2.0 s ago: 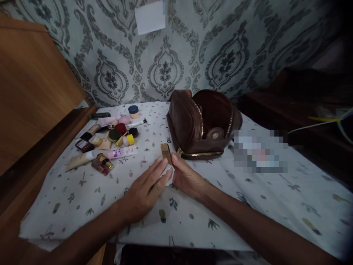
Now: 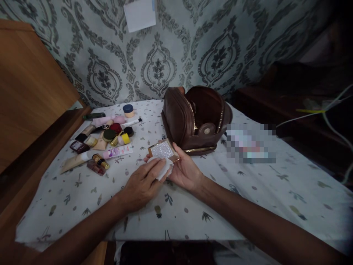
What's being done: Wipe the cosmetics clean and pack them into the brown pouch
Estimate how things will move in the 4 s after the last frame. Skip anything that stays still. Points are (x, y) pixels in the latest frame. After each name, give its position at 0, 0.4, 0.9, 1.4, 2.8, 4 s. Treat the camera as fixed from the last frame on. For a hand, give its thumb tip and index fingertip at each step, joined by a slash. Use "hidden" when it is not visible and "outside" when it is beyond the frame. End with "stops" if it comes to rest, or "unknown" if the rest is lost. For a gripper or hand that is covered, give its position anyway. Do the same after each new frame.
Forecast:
gold glitter compact: (163, 152) (162, 152) (163, 156) (157, 165) (160, 172) (214, 83)
white wipe: (165, 169) (165, 170) (148, 155) (145, 159) (151, 171) (157, 171)
left hand: (159, 179)/(170, 168) (158, 180)/(168, 172) (142, 164)/(154, 150) (141, 166)/(150, 148) (166, 183)/(160, 160) (157, 174)/(158, 161)
right hand: (169, 142)/(151, 146) (167, 142)/(154, 146) (165, 145)/(157, 147) (158, 157)/(154, 155) (163, 149)/(150, 161) (219, 89)/(203, 77)

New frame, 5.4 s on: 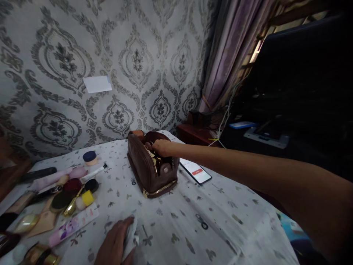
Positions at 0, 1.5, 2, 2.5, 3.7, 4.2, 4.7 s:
white wipe: hidden hidden hidden (133, 236) (1, 204) hidden hidden
right hand: (158, 153)/(149, 146) (153, 147)/(154, 147) (158, 166)/(155, 163) (157, 162)/(155, 162) (100, 217)/(100, 227) (105, 220)/(102, 229) (100, 217)/(92, 214)

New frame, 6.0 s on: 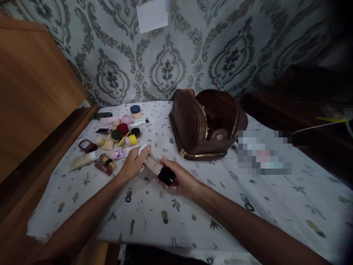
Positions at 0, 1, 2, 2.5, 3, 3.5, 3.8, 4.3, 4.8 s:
white wipe: (143, 151) (141, 159) (140, 164) (141, 161) (144, 156) (147, 151) (139, 157) (155, 158) (138, 162)
foundation bottle with black cap: (160, 170) (158, 163) (160, 165) (160, 163) (163, 157) (161, 167) (153, 159) (164, 166) (155, 162)
left hand: (150, 145)/(143, 158) (152, 152)/(150, 155) (146, 144)/(146, 155) (151, 153)/(150, 160) unknown

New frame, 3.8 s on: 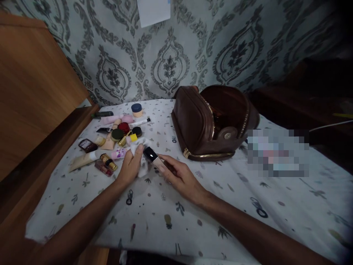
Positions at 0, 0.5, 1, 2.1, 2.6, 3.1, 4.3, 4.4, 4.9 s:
white wipe: (141, 158) (157, 159) (139, 163) (161, 161) (150, 152) (152, 153) (164, 166) (159, 161) (159, 160)
foundation bottle with black cap: (155, 160) (166, 167) (157, 162) (164, 158) (166, 161) (168, 160) (170, 159) (170, 159) (172, 163)
left hand: (144, 143)/(145, 155) (157, 162)/(162, 147) (142, 141)/(144, 154) (162, 168)/(166, 152) (154, 157)/(155, 141) (155, 160)/(157, 142) (159, 171)/(169, 155) (156, 166)/(163, 148) (160, 164)/(164, 146)
right hand: (158, 167)/(153, 157) (154, 173)/(158, 153) (157, 170)/(153, 163) (168, 151)/(165, 154) (166, 154)/(160, 158) (169, 152)/(164, 157) unknown

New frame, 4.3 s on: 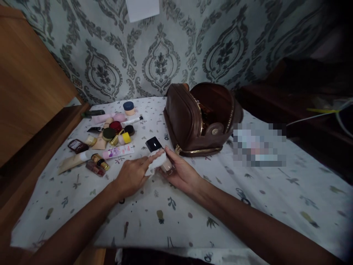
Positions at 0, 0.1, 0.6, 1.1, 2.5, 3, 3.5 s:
white wipe: (156, 163) (151, 158) (150, 158) (165, 171) (150, 157) (161, 167) (149, 157)
foundation bottle with black cap: (161, 156) (161, 156) (164, 160) (162, 152) (163, 159) (163, 153) (165, 162)
left hand: (151, 169)/(161, 152) (148, 163)/(154, 146) (152, 162)/(155, 143) (159, 177)/(170, 162) (149, 163)/(155, 144) (157, 173)/(165, 154) (149, 162)/(153, 142)

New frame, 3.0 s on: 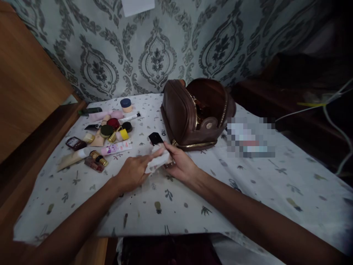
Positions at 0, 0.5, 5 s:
white wipe: (158, 160) (146, 152) hidden
foundation bottle with black cap: (161, 148) (162, 156) hidden
left hand: (154, 167)/(162, 148) (146, 157)/(150, 138) unknown
right hand: (160, 142)/(160, 146) (157, 141)/(156, 146) (209, 96)/(210, 100)

